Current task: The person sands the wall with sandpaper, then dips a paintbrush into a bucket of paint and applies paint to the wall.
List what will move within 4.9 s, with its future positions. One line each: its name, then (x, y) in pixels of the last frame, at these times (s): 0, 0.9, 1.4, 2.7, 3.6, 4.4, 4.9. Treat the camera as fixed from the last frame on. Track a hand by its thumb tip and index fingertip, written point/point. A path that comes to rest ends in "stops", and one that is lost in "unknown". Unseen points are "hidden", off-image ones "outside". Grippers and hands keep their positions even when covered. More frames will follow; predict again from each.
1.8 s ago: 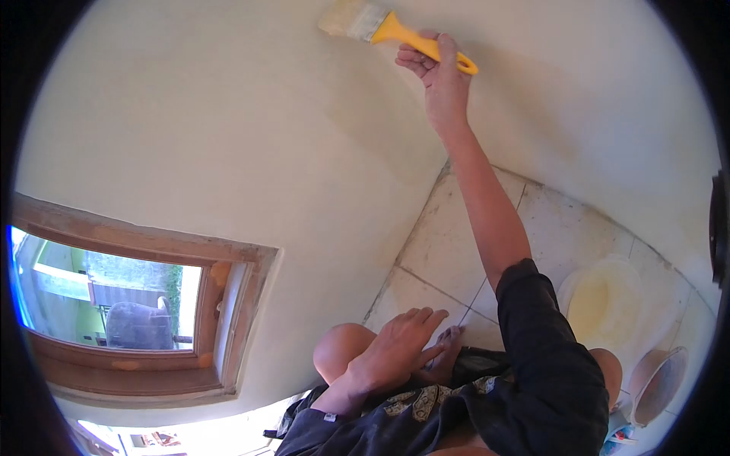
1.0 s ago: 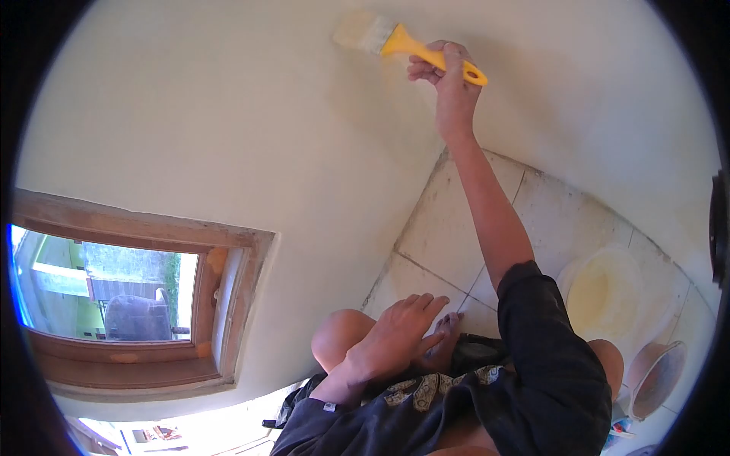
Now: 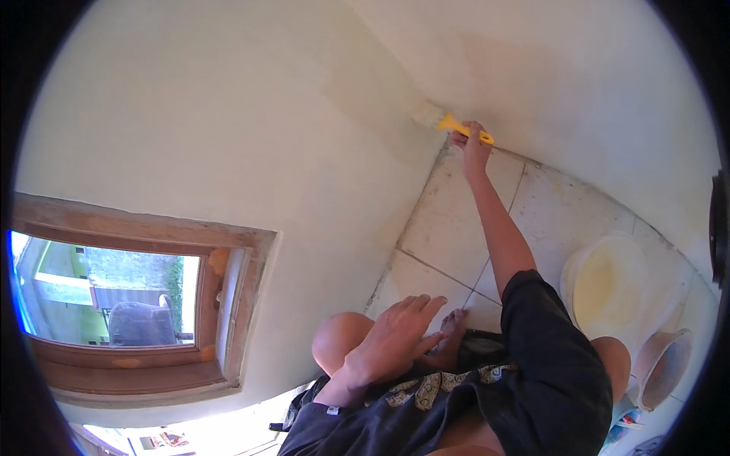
yellow-handled paintbrush: (452, 124) (441, 145) (444, 142) (457, 140) (462, 136) (454, 164) (448, 177)
right hand: (472, 120)/(462, 122) (444, 134)/(442, 141) (455, 135)/(449, 142) (460, 130)/(460, 135) (475, 131)/(466, 135) (462, 161)/(455, 165) (462, 173)/(452, 178)

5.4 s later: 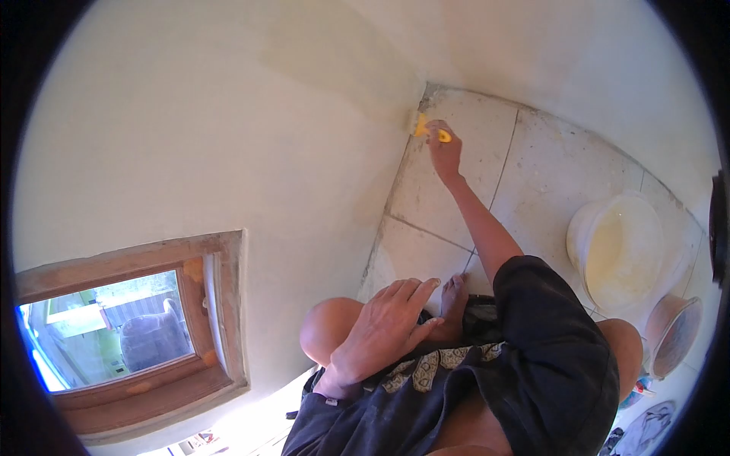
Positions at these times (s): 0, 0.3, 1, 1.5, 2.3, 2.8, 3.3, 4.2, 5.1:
yellow-handled paintbrush: (427, 128) (436, 122) (411, 114) (516, 114) (595, 248) (607, 245) (606, 226) (611, 269) (622, 250)
white plastic paint bucket: (617, 249) (617, 249) (617, 249) (617, 249) (617, 249) (617, 249) (617, 249) (617, 249) (597, 267)
right hand: (435, 123)/(429, 127) (449, 118)/(439, 123) (444, 108)/(426, 116) (527, 56)/(527, 76) (590, 256)/(587, 247) (606, 257)/(607, 247) (602, 233)/(603, 223) (621, 261)/(617, 261) (645, 244)/(635, 242)

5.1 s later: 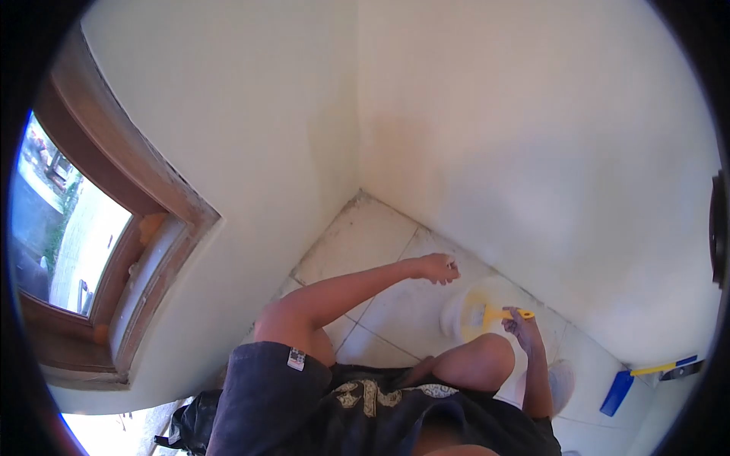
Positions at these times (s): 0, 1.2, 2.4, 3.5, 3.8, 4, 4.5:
yellow-handled paintbrush: (495, 315) (502, 315) (485, 300) (420, 161) (398, 136) (402, 98) (398, 118)
white plastic paint bucket: (479, 313) (470, 300) (454, 294) stops
left hand: (461, 275)/(454, 275) (447, 279)/(443, 281) (394, 306)/(397, 297) (398, 297)/(401, 289) (394, 294)/(397, 286) stops
right hand: (513, 308)/(505, 310) (524, 319)/(517, 316) (502, 290)/(499, 295) (425, 160)/(429, 157) (401, 131)/(405, 127) (399, 98)/(408, 95) (398, 115)/(404, 113)

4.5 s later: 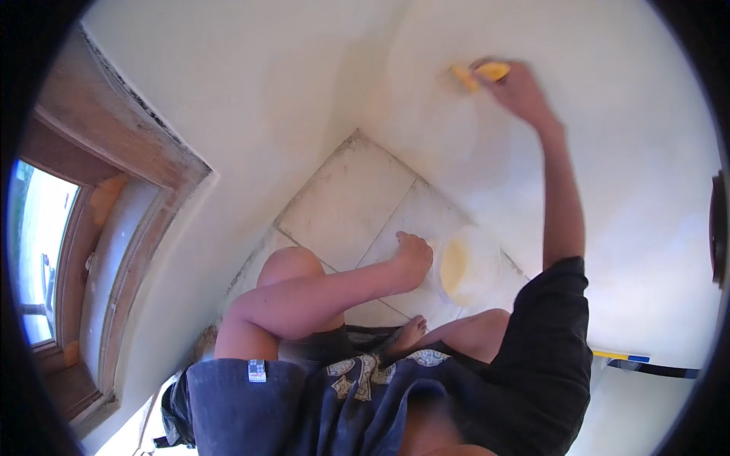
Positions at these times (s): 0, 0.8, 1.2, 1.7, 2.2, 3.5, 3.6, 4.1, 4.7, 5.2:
yellow-handled paintbrush: (471, 75) (529, 32) (447, 95) (526, 35) (521, 42) (530, 26) outside (492, 46) (497, 63) hidden
left hand: (413, 266)/(415, 258) (417, 273)/(419, 264) (418, 269)/(418, 263) (415, 272)/(417, 263) (414, 280)/(417, 267) stops
right hand: (476, 73)/(477, 71) (535, 45)/(535, 36) (452, 99)/(453, 94) (526, 70)/(518, 48) (525, 47)/(525, 42) (536, 26)/(534, 30) (571, 9)/(567, 1) (498, 52)/(498, 49) (497, 77)/(496, 62) unknown

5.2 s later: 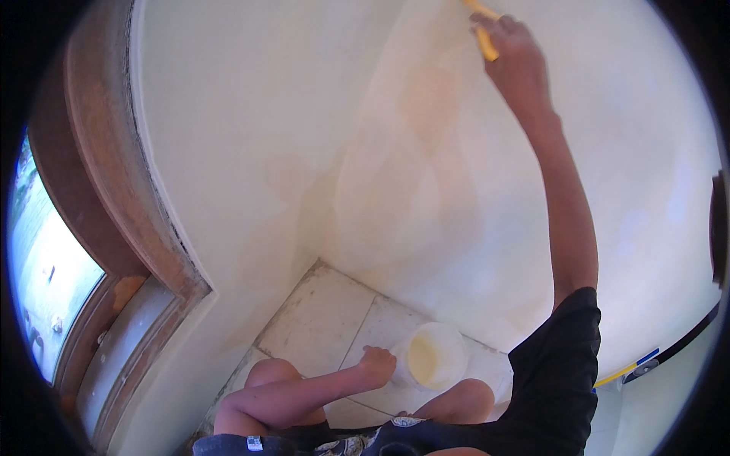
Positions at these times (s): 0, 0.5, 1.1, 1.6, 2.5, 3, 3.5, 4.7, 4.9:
yellow-handled paintbrush: (480, 17) (467, 33) (455, 158) (478, 155) (457, 98) (433, 74) outside outside outside
right hand: (487, 38)/(475, 18) (477, 27)/(478, 27) (462, 161)/(460, 158) (476, 183)/(471, 168) (463, 99)/(463, 93) (435, 94)/(427, 84) outside outside outside

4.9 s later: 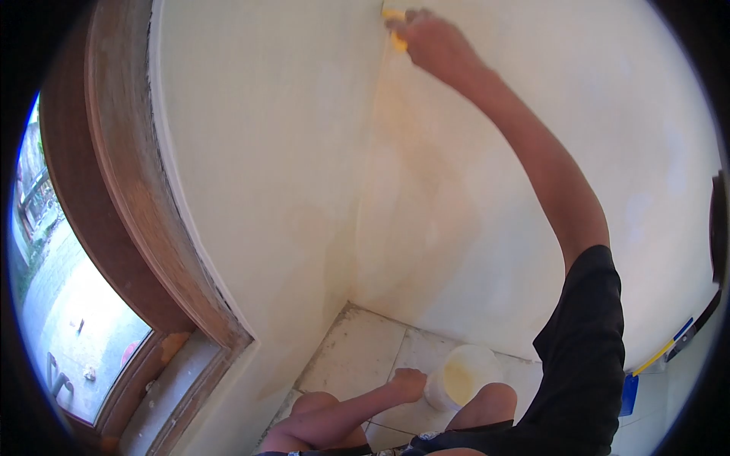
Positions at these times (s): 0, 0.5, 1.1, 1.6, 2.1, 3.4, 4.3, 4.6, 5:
yellow-handled paintbrush: (396, 23) (405, 15) (409, 7) (436, 17) (414, 143) (463, 81) (488, 37) (471, 134) (504, 46)
right hand: (404, 41)/(398, 33) (407, 23)/(407, 17) (410, 11)/(413, 6) outside/(452, 10) (424, 144)/(421, 139) (472, 73)/(474, 76) (495, 56)/(483, 47) (481, 129)/(480, 126) (516, 67)/(499, 51)

